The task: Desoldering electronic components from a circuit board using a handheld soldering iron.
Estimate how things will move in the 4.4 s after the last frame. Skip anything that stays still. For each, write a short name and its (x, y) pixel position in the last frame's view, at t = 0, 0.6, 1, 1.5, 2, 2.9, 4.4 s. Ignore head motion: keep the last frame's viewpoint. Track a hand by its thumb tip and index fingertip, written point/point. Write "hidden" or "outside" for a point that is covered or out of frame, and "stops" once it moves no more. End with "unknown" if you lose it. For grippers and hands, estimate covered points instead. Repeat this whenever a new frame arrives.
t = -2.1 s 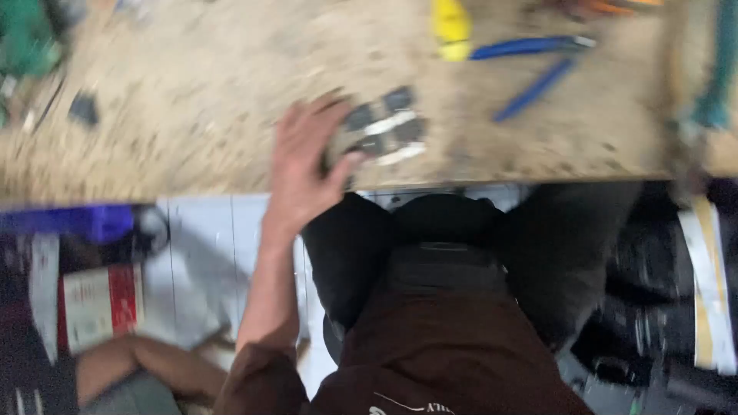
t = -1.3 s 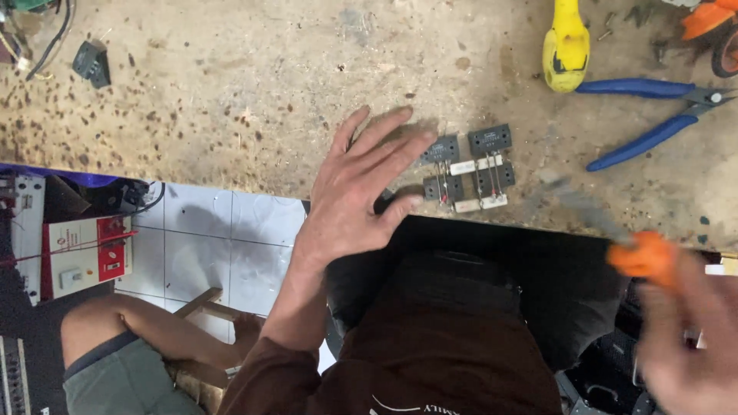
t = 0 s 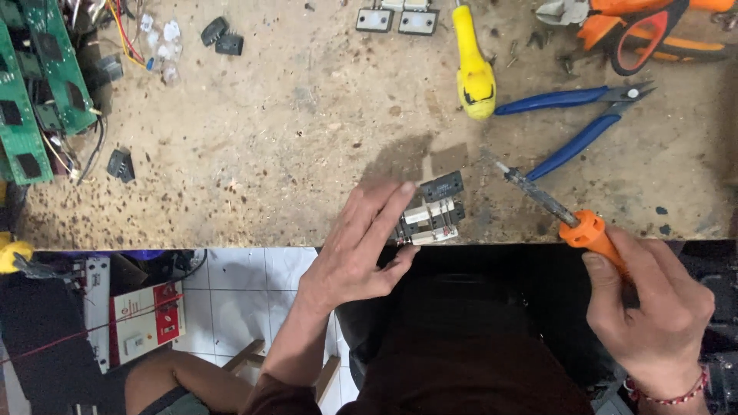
orange-handled soldering iron: (581, 228) (566, 241) (569, 241) (579, 249) (558, 251) (572, 248) (548, 258)
assembly of transistors and white ceramic resistors: (424, 216) (409, 193) (412, 191) (398, 154) (401, 184) (393, 164) (425, 201)
black power transistor with metal back: (441, 187) (433, 169) (433, 167) (424, 170) (416, 211) hidden (417, 223)
left hand: (407, 237)/(406, 189) (380, 227)/(391, 158) (416, 233)/(414, 170) (364, 129)/(366, 173) (400, 144)/(386, 173) (404, 191)/(414, 187) (420, 228)/(408, 222)
right hand: (594, 254)/(613, 230) (581, 260)/(594, 238) (581, 261)/(596, 239) (593, 270)/(611, 249) (573, 273)/(585, 246) (582, 271)/(601, 247) (569, 276)/(581, 247)

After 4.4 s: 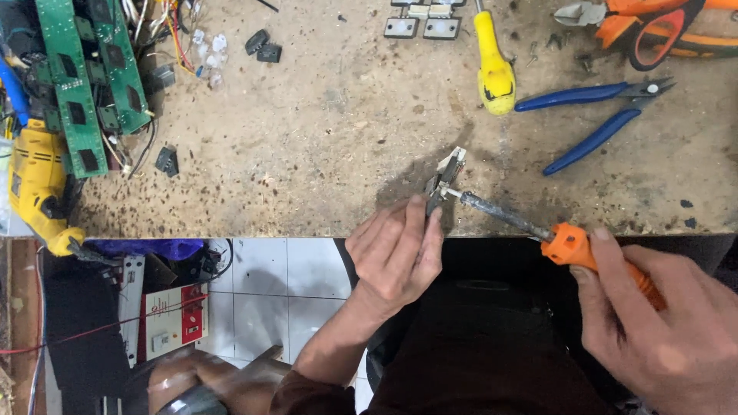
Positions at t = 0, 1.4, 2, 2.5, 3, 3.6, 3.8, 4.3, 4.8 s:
orange-handled soldering iron: (562, 243) (590, 291) (593, 288) (593, 288) (599, 285) (592, 284) (582, 277) (606, 287) (603, 284)
assembly of transistors and white ceramic resistors: (442, 184) (471, 203) (475, 204) (479, 201) (482, 198) (486, 181) (489, 180) (494, 185) (491, 187)
black power transistor with metal back: (434, 205) (491, 234) (496, 236) (495, 234) (494, 235) (471, 207) (483, 208) (502, 213) (506, 219)
left hand: (436, 208)/(425, 202) (502, 233)/(501, 247) (500, 234)/(502, 254) (489, 227)/(503, 234) (493, 235)/(494, 227) (467, 211)/(460, 195) (483, 214)/(473, 196) (505, 219)/(495, 207) (504, 225)/(500, 219)
right hand: (584, 262)/(594, 231) (606, 299)/(610, 297) (601, 295)/(612, 296) (604, 298)/(615, 293) (605, 293)/(623, 288) (597, 295)/(615, 287) (591, 289)/(607, 278) (616, 302)/(635, 291) (617, 301)/(631, 288)

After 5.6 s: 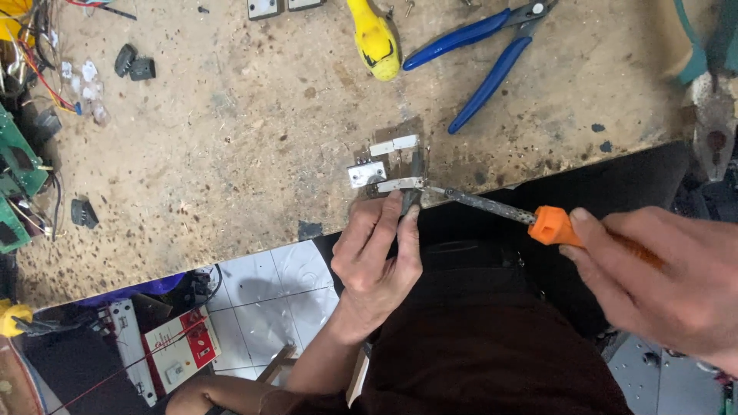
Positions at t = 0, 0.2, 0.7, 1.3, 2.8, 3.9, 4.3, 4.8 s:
orange-handled soldering iron: (548, 225) (548, 220) (550, 227) (544, 227) (561, 228) (581, 212) (575, 202) (585, 197)
black power transistor with metal back: (411, 201) (412, 202) (408, 203) (408, 202) (414, 203) (393, 205) (284, 155) (263, 106)
left hand: (411, 206)/(402, 199) (414, 208)/(405, 201) (412, 213)/(401, 196) (411, 212)/(401, 196) (405, 208)/(403, 201) (390, 213)/(382, 198) (265, 165)/(273, 183) (331, 160)/(340, 158)
right hand: (578, 262)/(576, 216) (580, 250)/(583, 213) (575, 250)/(581, 221) (565, 251)/(570, 217) (586, 249)/(586, 214) (609, 244)/(613, 201) (603, 240)/(589, 219) (598, 230)/(616, 195)

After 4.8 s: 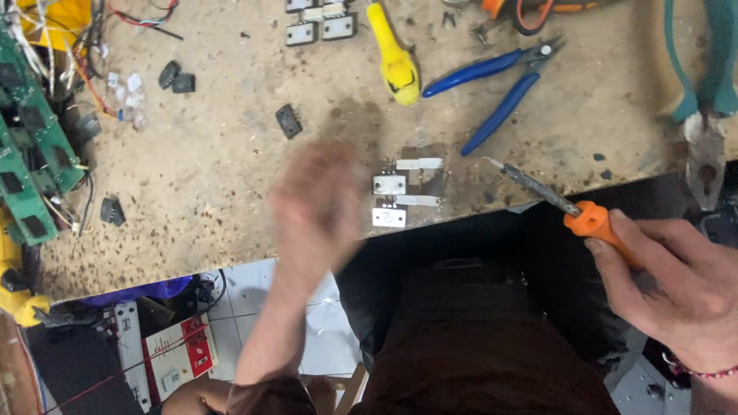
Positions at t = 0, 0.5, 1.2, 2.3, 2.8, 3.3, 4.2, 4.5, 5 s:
orange-handled soldering iron: (586, 219) (582, 225) (552, 217) (547, 216) (550, 218) (549, 224) (555, 219) (564, 227) (566, 227)
assembly of transistors and white ceramic resistors: (406, 190) (425, 182) (424, 184) (425, 184) (429, 178) (428, 185) stops
left hand: (358, 171)/(364, 170) (426, 186)/(429, 170) (422, 189)/(428, 171) (430, 182)/(434, 171) (437, 169)/(443, 168) (430, 181)/(434, 172) (437, 186)/(439, 175) stops
right hand: (598, 250)/(615, 218) (599, 245)/(610, 221) (565, 231)/(577, 213) (572, 222)/(570, 226) (570, 230)/(570, 226) (571, 235)/(569, 231) (581, 226)/(575, 226) (583, 241)/(590, 236) (588, 245)/(593, 238)

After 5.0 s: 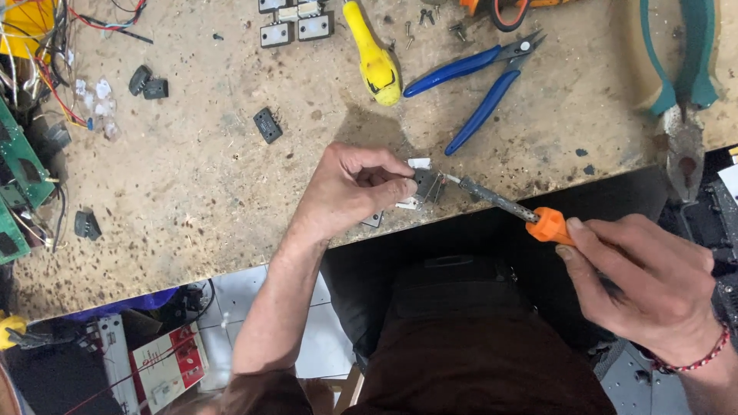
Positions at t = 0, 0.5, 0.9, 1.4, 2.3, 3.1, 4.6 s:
right hand: (567, 241)/(572, 234) (570, 236)/(573, 215) (570, 227)/(568, 209) (573, 223)/(573, 211) (571, 223)/(574, 214) (574, 233)/(581, 222) (574, 234)/(579, 222)

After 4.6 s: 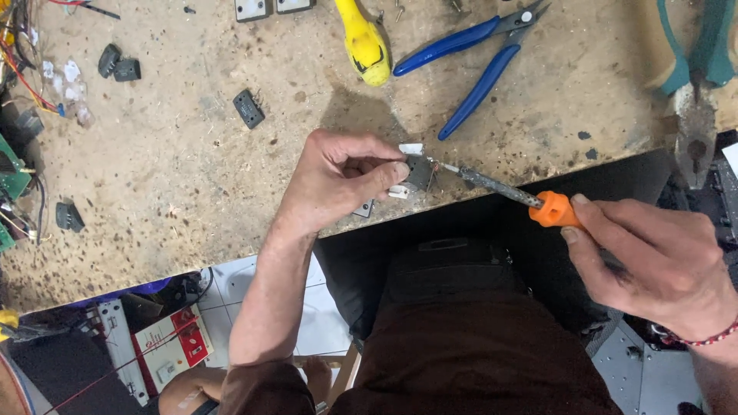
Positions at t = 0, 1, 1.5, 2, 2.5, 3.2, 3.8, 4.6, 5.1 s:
orange-handled soldering iron: (550, 209) (564, 203) (578, 201) (552, 208) (524, 195) (506, 180) (501, 189) (476, 165) (484, 168)
assembly of transistors and white ceramic resistors: (404, 176) (407, 179) (374, 168) (400, 164) (400, 169) (397, 163) (403, 161) (375, 142) (381, 140)
left hand: (405, 173)/(409, 161) (391, 156)/(434, 170) (398, 130)/(405, 95) (397, 100)/(397, 100) (378, 111)/(380, 98) (377, 102)/(383, 96) (382, 104)/(383, 97) (341, 89)/(346, 81) (349, 83)/(352, 80)
right hand: (573, 223)/(579, 212) (585, 220)/(593, 209) (595, 224)/(607, 201) (571, 228)/(582, 207) (543, 209)/(551, 193) (525, 196)/(529, 178) (521, 207)/(524, 189) (495, 184)/(502, 167) (500, 184)/(507, 168)

